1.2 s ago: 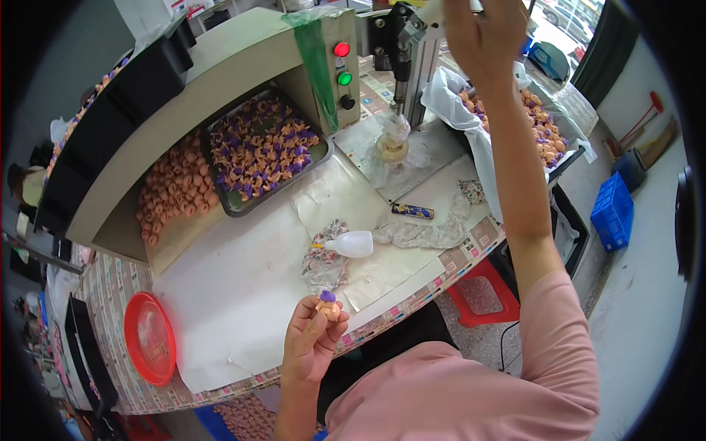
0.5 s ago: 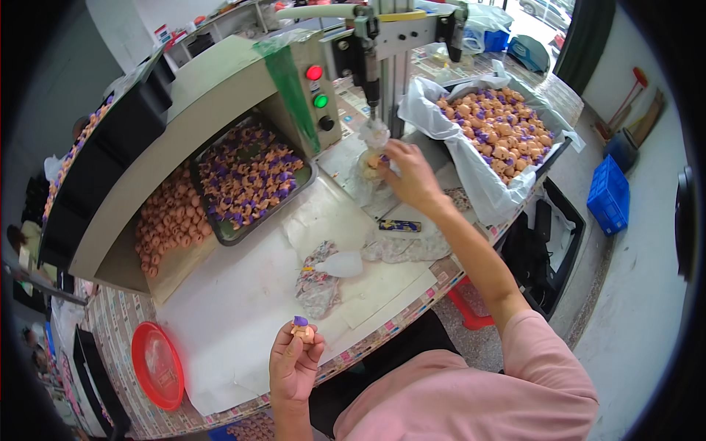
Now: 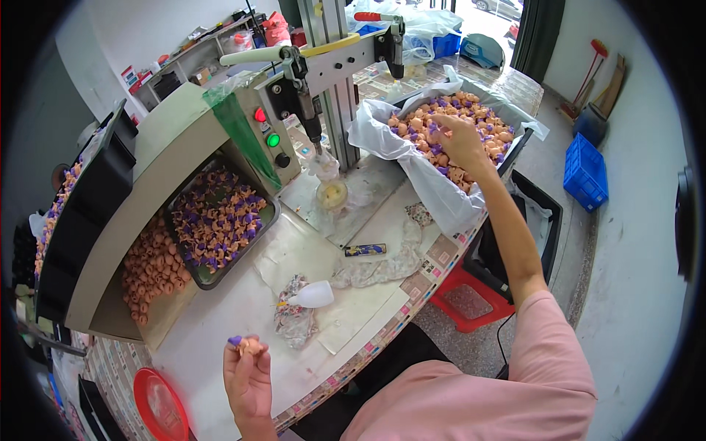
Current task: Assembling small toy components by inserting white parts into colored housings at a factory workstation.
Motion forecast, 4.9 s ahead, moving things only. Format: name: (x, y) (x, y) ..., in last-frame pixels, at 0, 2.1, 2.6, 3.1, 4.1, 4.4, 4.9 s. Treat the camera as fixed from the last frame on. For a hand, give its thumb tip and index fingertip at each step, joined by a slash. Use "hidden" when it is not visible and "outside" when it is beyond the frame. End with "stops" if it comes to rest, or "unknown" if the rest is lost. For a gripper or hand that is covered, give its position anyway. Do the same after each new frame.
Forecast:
assembled peach and purple doll: (246, 345) (327, 186) stops
peach doll head: hidden hidden hidden hidden (192, 323) (208, 336) (225, 356)
left hand: (245, 351)/(241, 338) (200, 261)/(187, 249) (167, 281)/(142, 267) (153, 286)/(141, 275) (186, 323)/(179, 316) (210, 341)/(204, 332) (215, 358)/(221, 348)
right hand: (434, 131)/(433, 118) (364, 244)/(356, 214) (334, 323)/(327, 312) (312, 352)/(306, 345) (338, 351)/(333, 348) (318, 350)/(310, 347) (286, 322)/(273, 299)

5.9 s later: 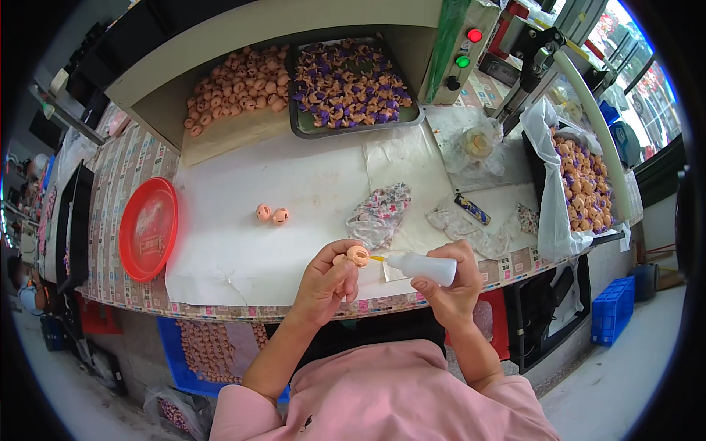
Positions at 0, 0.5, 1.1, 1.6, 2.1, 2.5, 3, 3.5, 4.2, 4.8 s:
white glue bottle with yellow tip: (426, 268) (421, 269) (422, 272) (425, 274) (428, 278) (423, 280) (425, 260) (406, 218) stops
peach doll head: (357, 256) (360, 255) (365, 257) (367, 258) (367, 257) (368, 257) (363, 254) (320, 246) (344, 250) (375, 274)
peach doll head: (340, 261) (342, 261) (346, 262) (348, 263) (347, 263) (348, 262) (345, 260) (322, 262) (342, 270) (357, 276)
purple and peach doll body: hidden hidden hidden hidden hidden hidden hidden hidden (373, 226) (389, 277)
left hand: (351, 261)/(359, 245) (351, 260)/(362, 244) (356, 261)/(365, 246) (359, 264)/(367, 247) (362, 267)/(365, 246) (365, 270)/(365, 246) (356, 262)/(363, 243) (309, 248)/(326, 236) (332, 257)/(345, 236) (370, 276)/(379, 265)
right hand: (408, 284)/(431, 258) (403, 284)/(427, 257) (408, 284)/(432, 260) (413, 283)/(436, 262) (416, 289)/(439, 268) (413, 290)/(436, 269) (421, 264)/(441, 250) (414, 171)/(413, 151) (379, 233)/(373, 211) (402, 282)/(391, 264)

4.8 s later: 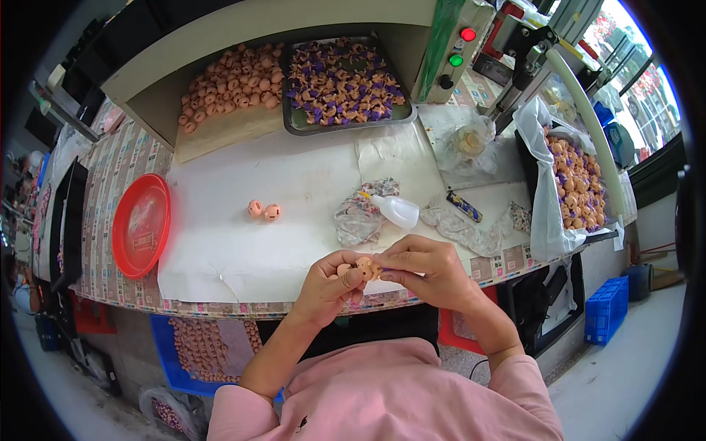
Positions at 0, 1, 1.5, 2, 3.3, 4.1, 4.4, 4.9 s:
cream press lever: (591, 119) (621, 89) (528, 5) (528, 5) (528, 5) (624, 125) (594, 122) (594, 122)
assembled peach and purple doll: (470, 141) (470, 141) (470, 141) (486, 157) hidden hidden hidden hidden
peach doll head: (363, 268) (364, 270) (344, 277) (364, 265) (480, 150) (472, 141) stops
peach doll head: (344, 270) hidden hidden (389, 264) hidden (460, 180) (374, 227) (340, 256)
purple and peach doll body: (376, 270) (389, 258) (369, 260) (402, 247) (511, 142) hidden hidden hidden
left hand: (357, 270)/(367, 259) (376, 267)/(382, 258) (362, 275)/(368, 264) (400, 266)/(404, 246) (513, 152)/(509, 139) (457, 177)/(457, 165) (364, 230)/(371, 211) (331, 258)/(339, 241)
right hand: (389, 275)/(378, 257) (614, 95)/(622, 79) (562, 112)/(563, 104) (518, 164)/(522, 150) (584, 207)/(585, 197) (670, 147)/(659, 114) (526, 185)/(537, 161) (402, 233)/(414, 210)

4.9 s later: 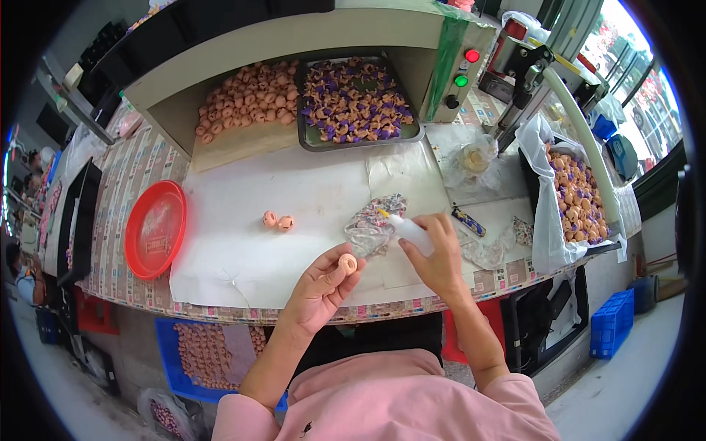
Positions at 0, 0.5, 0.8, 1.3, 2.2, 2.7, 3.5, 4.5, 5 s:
white glue bottle with yellow tip: (411, 234) (417, 273) (416, 273) (414, 274) (416, 284) (422, 272) (407, 222) stops
peach doll head: (347, 263) (351, 260) (354, 261) (354, 260) (359, 261) (359, 260) (333, 270) (372, 273) (381, 288)
peach doll head: hidden (329, 273) (334, 272) (334, 272) (340, 271) (343, 271) (323, 288) (349, 289) (362, 289)
purple and peach doll body: hidden hidden hidden hidden hidden hidden (363, 127) (385, 274) (397, 289)
left hand: (339, 265)/(347, 251) (349, 267)/(350, 250) (351, 267)/(352, 251) (352, 267)/(351, 251) (358, 272)/(354, 252) (358, 269)/(354, 249) (315, 271)/(337, 257) (361, 276)/(373, 259) (377, 291)/(383, 276)
right hand: (404, 244)/(415, 223) (394, 280)/(412, 262) unknown

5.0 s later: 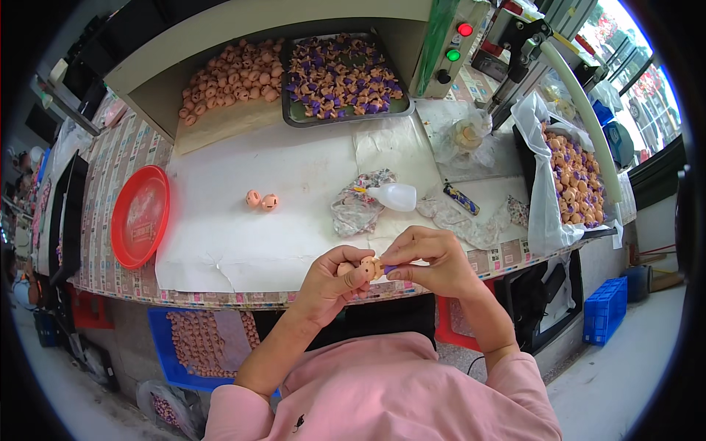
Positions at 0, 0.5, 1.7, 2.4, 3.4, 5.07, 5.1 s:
white glue bottle with yellow tip: (395, 196) (395, 196) (395, 196) (395, 196) (395, 196) (398, 240) (398, 241)
cream press lever: (590, 115) (590, 115) (590, 115) (590, 115) outside (583, 104) (583, 104)
peach doll head: (467, 135) (467, 135) (489, 136) hidden hidden hidden hidden
peach doll head: (366, 268) (385, 261) (356, 224) (464, 145) (489, 139) (460, 127) (460, 127)
peach doll head: (345, 270) (362, 262) hidden hidden hidden (306, 225) (307, 225)
purple and peach doll body: (384, 269) (402, 264) (357, 205) (476, 131) (492, 133) hidden hidden
left hand: (362, 272)/(369, 255) (383, 260)/(387, 249) (355, 219)/(365, 205) (485, 143)/(475, 150) (498, 144)/(492, 127) (302, 226)/(310, 209) (303, 227)/(311, 210)
right hand: (394, 277)/(385, 262) (409, 269)/(403, 253) (500, 146)/(503, 133) (595, 181)/(596, 174) outside (360, 237)/(375, 216) (358, 238)/(376, 217)

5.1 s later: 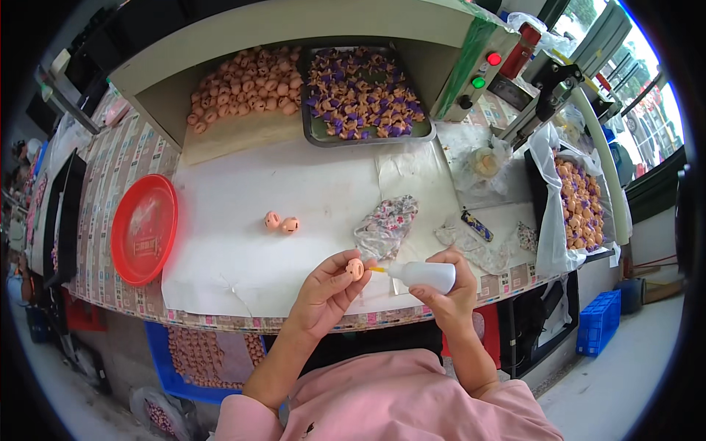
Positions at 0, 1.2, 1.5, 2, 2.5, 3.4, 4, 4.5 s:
white glue bottle with yellow tip: (426, 276) (428, 287) (430, 291) (431, 292) (441, 266) (434, 249) stops
peach doll head: (354, 269) (366, 270) (368, 271) (370, 273) (369, 271) (360, 287) (362, 272) (391, 290)
purple and peach doll body: hidden hidden hidden hidden hidden (375, 130) (383, 238) (407, 292)
left hand: (351, 272)/(357, 253) (364, 279)/(360, 258) (370, 283)/(361, 263) (373, 286)/(364, 265) (369, 284)/(362, 263) (346, 291)/(364, 272) (351, 279)/(363, 258) (385, 294)/(391, 275)
right hand: (408, 285)/(424, 265) (413, 296)/(435, 276) (414, 299)/(435, 280) (415, 301)/(435, 282) (428, 273)/(446, 262) (381, 133)/(381, 127) (388, 244)/(383, 231) (413, 298)/(412, 285)

